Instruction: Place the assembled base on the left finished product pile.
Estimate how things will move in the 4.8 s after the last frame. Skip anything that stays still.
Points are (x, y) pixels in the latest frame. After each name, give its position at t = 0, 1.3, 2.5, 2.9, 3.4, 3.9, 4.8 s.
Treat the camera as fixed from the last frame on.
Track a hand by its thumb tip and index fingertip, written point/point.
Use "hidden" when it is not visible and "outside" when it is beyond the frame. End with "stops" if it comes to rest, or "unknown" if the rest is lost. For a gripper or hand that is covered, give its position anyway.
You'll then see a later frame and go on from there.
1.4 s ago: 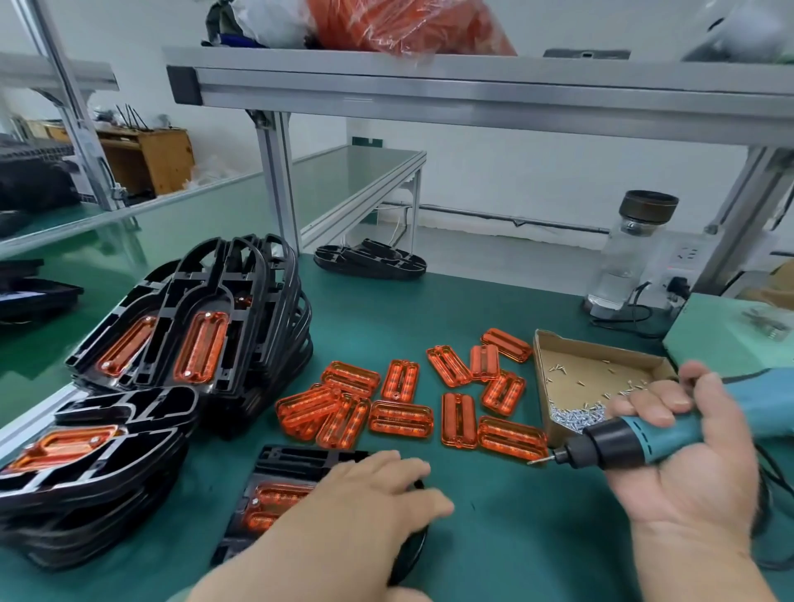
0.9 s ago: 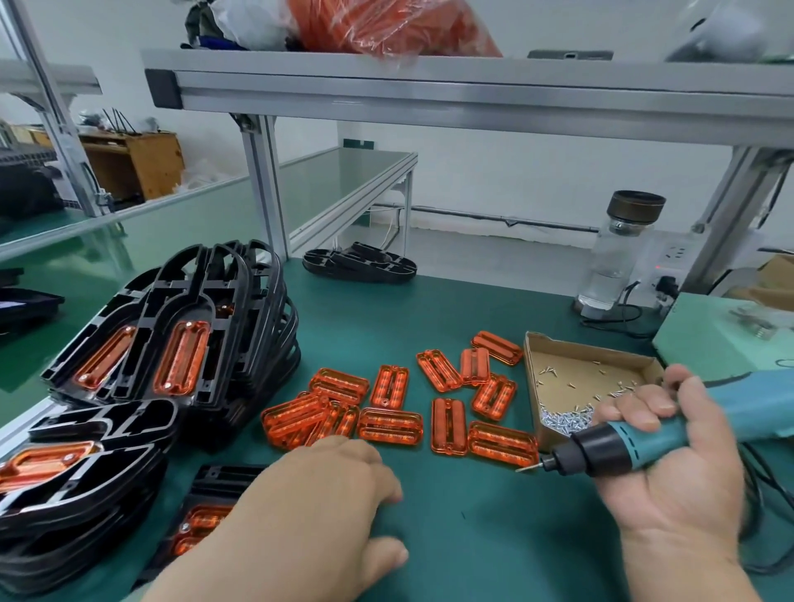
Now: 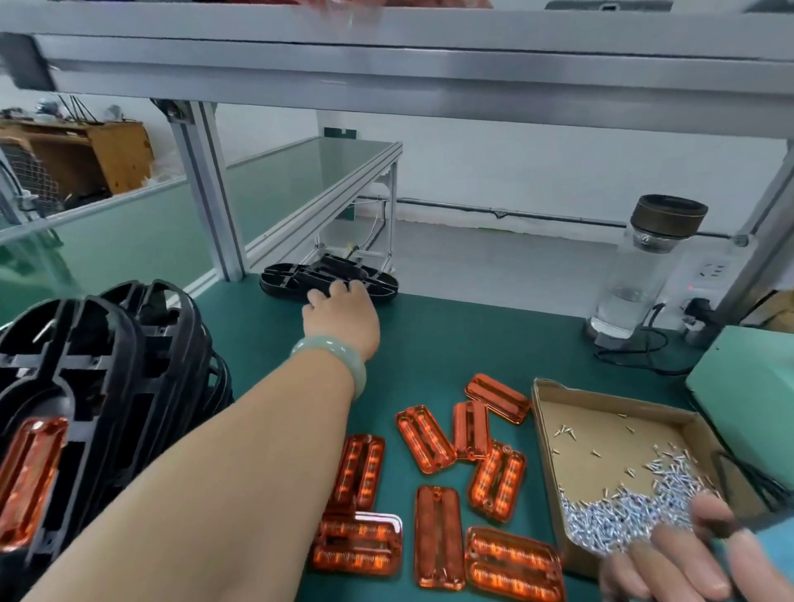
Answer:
black plastic base: (298, 283) hidden (316, 406) stops
orange reflector: (438, 536) (438, 536) (438, 536) (438, 536) (438, 536) (452, 538) outside

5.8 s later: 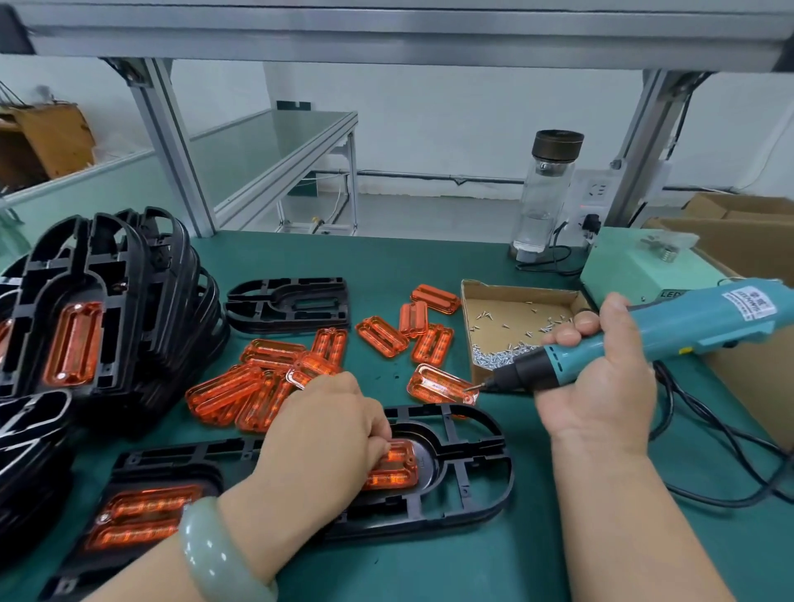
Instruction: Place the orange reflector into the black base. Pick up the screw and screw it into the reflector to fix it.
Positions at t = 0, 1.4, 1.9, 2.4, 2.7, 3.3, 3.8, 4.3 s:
teal electric screwdriver: (658, 331) (659, 331) (651, 329) (648, 328) (650, 330) (627, 338) (608, 346) (599, 348)
orange reflector: (382, 464) (420, 449) stops
small silver screw: hidden hidden hidden hidden hidden (414, 373) (441, 390) (444, 389)
left hand: (399, 421)/(396, 420) (499, 328)/(482, 340) (506, 329)/(493, 342) (501, 280)/(492, 294) (441, 261)/(460, 280) (398, 371)/(400, 346) (435, 396)/(442, 376) (439, 392)/(445, 377)
right hand: (602, 291)/(609, 305) (600, 296)/(610, 305) (592, 295)/(599, 302) (589, 295)/(595, 302) (592, 293)/(600, 303) (592, 296)/(594, 306) (598, 301)/(593, 306) (587, 302)/(584, 308)

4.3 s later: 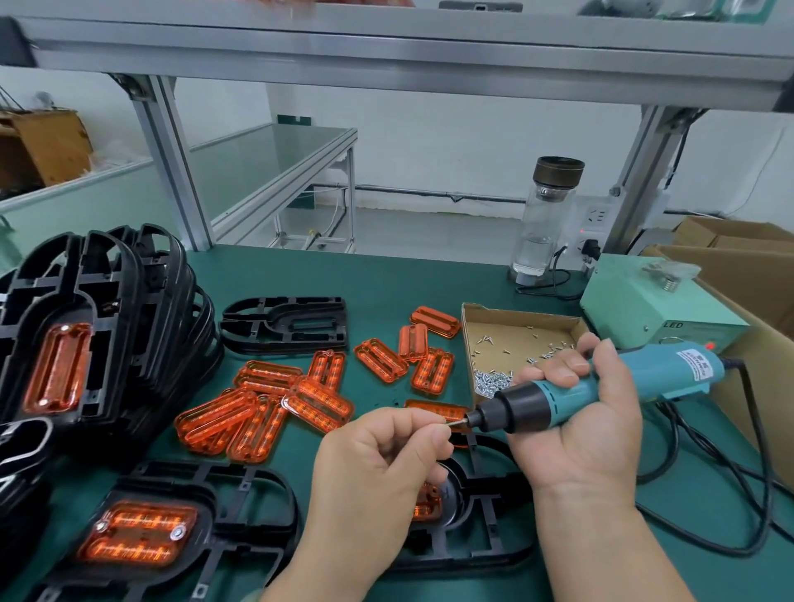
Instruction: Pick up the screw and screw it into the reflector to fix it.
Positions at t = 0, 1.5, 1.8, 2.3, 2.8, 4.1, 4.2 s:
teal electric screwdriver: (608, 385) (610, 345) (595, 343) (583, 333) (560, 319) (634, 338) (639, 338)
small silver screw: (448, 425) (446, 482) (443, 489) (444, 488) hidden (442, 494) (442, 494)
left hand: (443, 428)/(451, 414) (420, 465)/(425, 472) (423, 462)/(433, 457) (425, 461)/(435, 451) (420, 461)/(432, 454) (414, 468)/(420, 466) (405, 472)/(414, 473)
right hand: (595, 336)/(592, 343) (536, 331)/(547, 329) (520, 340)/(527, 333) (498, 343)/(505, 329) (451, 361)/(462, 335) (530, 352)/(540, 325) (533, 340)/(544, 320)

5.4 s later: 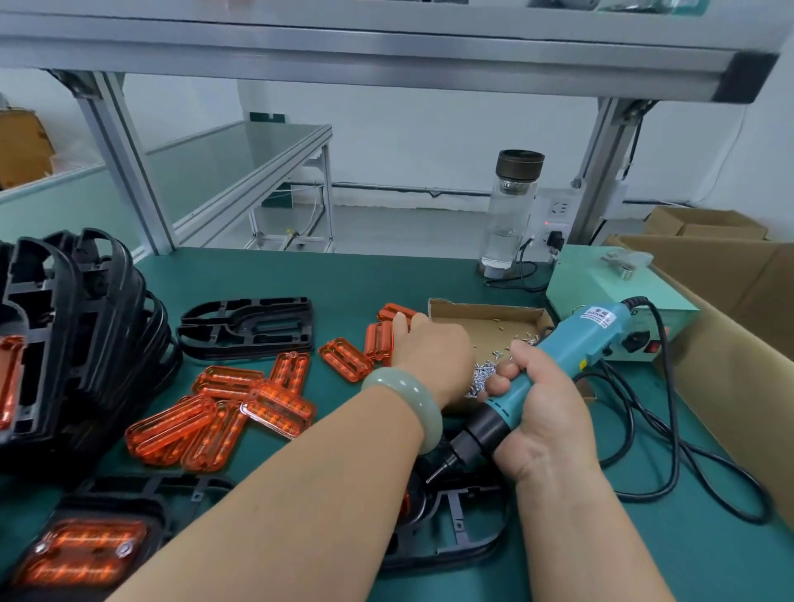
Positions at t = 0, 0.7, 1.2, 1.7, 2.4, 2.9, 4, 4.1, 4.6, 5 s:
teal electric screwdriver: (546, 370) (547, 368) (543, 367) (560, 373) (560, 382) (559, 378) (570, 375) (568, 375) (538, 362) (522, 352)
black plastic base: (422, 511) (422, 511) (422, 511) (422, 511) (422, 511) (422, 511) (422, 511) (402, 499) (414, 501) (446, 504)
orange reflector: (404, 503) (404, 503) (404, 503) (404, 503) (404, 503) (404, 503) (404, 503) (356, 500) (371, 502) (410, 501)
small silver screw: (401, 491) (401, 491) (401, 491) (401, 491) (401, 491) (401, 491) (401, 491) (400, 489) (414, 491) (454, 491)
small silver screw: hidden hidden hidden hidden (401, 426) (403, 427) (403, 424) (402, 426) (384, 469) (382, 490)
left hand: (458, 361)/(453, 358) (472, 329)/(457, 351) (424, 356)/(420, 368) (364, 421)/(372, 401) (389, 426)/(405, 430) (389, 424)/(400, 442) (382, 455)/(373, 388) (362, 483)/(355, 409) (371, 517)/(357, 413) (415, 520)/(387, 414)
right hand: (504, 338)/(517, 356) (502, 335)/(513, 348) (500, 336)/(512, 348) (524, 329)/(535, 347) (533, 329)/(538, 349) (531, 326)/(539, 341) (544, 326)/(549, 342) (542, 323)/(548, 342) (497, 324)/(509, 336) (461, 335)/(473, 331)

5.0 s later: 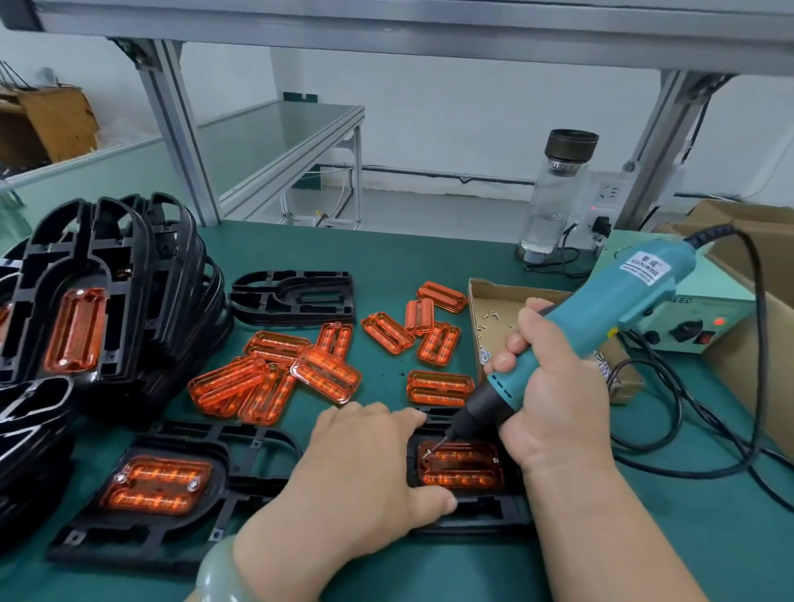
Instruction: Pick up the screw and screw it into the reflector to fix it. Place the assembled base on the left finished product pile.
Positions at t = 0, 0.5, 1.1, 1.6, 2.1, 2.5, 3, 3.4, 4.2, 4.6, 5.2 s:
teal electric screwdriver: (577, 329) (576, 324) (552, 294) (491, 282) (515, 293) (609, 299) (661, 326) (646, 340) (614, 346) (611, 344) (598, 346)
black plastic base: (486, 474) (487, 476) (493, 477) (499, 476) (499, 476) (493, 476) (494, 469) (465, 448) (241, 448) (252, 445) (210, 475)
orange reflector: (459, 464) (459, 465) (463, 467) (462, 466) (462, 466) (461, 465) (469, 465) (443, 442) (206, 456) (189, 463) (164, 474)
left hand: (460, 484)/(431, 385) (460, 484)/(431, 385) (468, 493)/(464, 428) (466, 490)/(454, 409) (466, 492)/(461, 410) (465, 494)/(462, 426) (505, 533)/(487, 349) (482, 500)/(471, 338) (217, 542)/(246, 378) (352, 490)/(344, 334) (336, 410)/(348, 329)
right hand: (513, 310)/(527, 306) (503, 311)/(520, 306) (446, 348)/(452, 311) (406, 359)/(407, 321) (420, 356)/(430, 322) (481, 337)/(496, 293) (620, 292)/(617, 283) (650, 301)/(639, 293) (629, 302)/(611, 291) (616, 301)/(599, 292) (593, 303)/(587, 302)

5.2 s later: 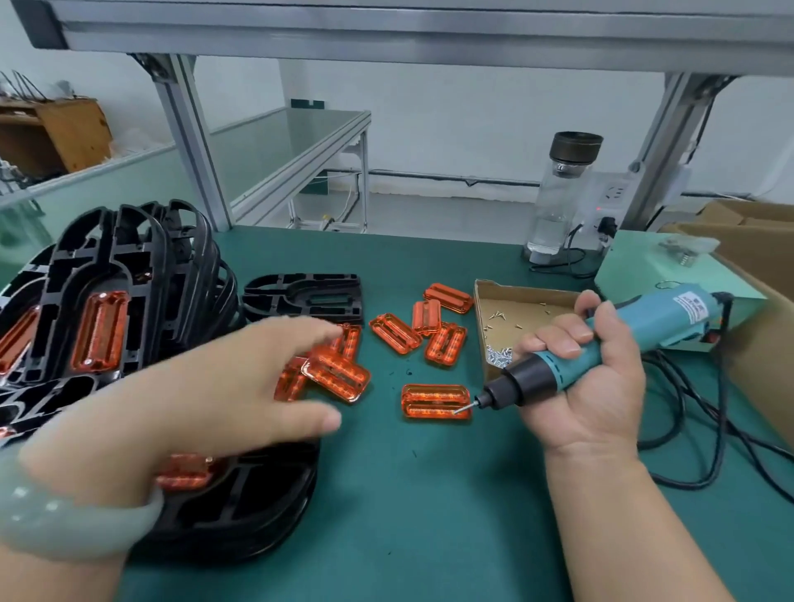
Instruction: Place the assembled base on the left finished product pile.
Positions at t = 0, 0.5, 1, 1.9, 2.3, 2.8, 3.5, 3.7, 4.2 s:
teal electric screwdriver: (602, 344) (599, 340) (611, 343) (655, 331) (614, 332) (599, 332) (591, 333) stops
black plastic base: (303, 299) (327, 297) (360, 197) (461, 487) stops
orange reflector: (435, 402) (435, 402) (435, 402) (446, 402) (450, 401) (432, 381) (443, 379) (435, 430) (423, 405)
left hand: (347, 407)/(357, 329) (319, 315)/(331, 305) (339, 230)/(364, 225) (443, 425)/(482, 407) (460, 416)/(464, 383) (438, 369)/(432, 364) (434, 372)/(464, 332) (434, 381)/(447, 370) (409, 389)/(413, 380)
right hand: (597, 302)/(591, 301) (589, 305)/(582, 299) (609, 300)/(600, 297) (671, 307)/(611, 294) (615, 316)/(564, 305) (578, 308)/(554, 306) (566, 309)/(542, 309) stops

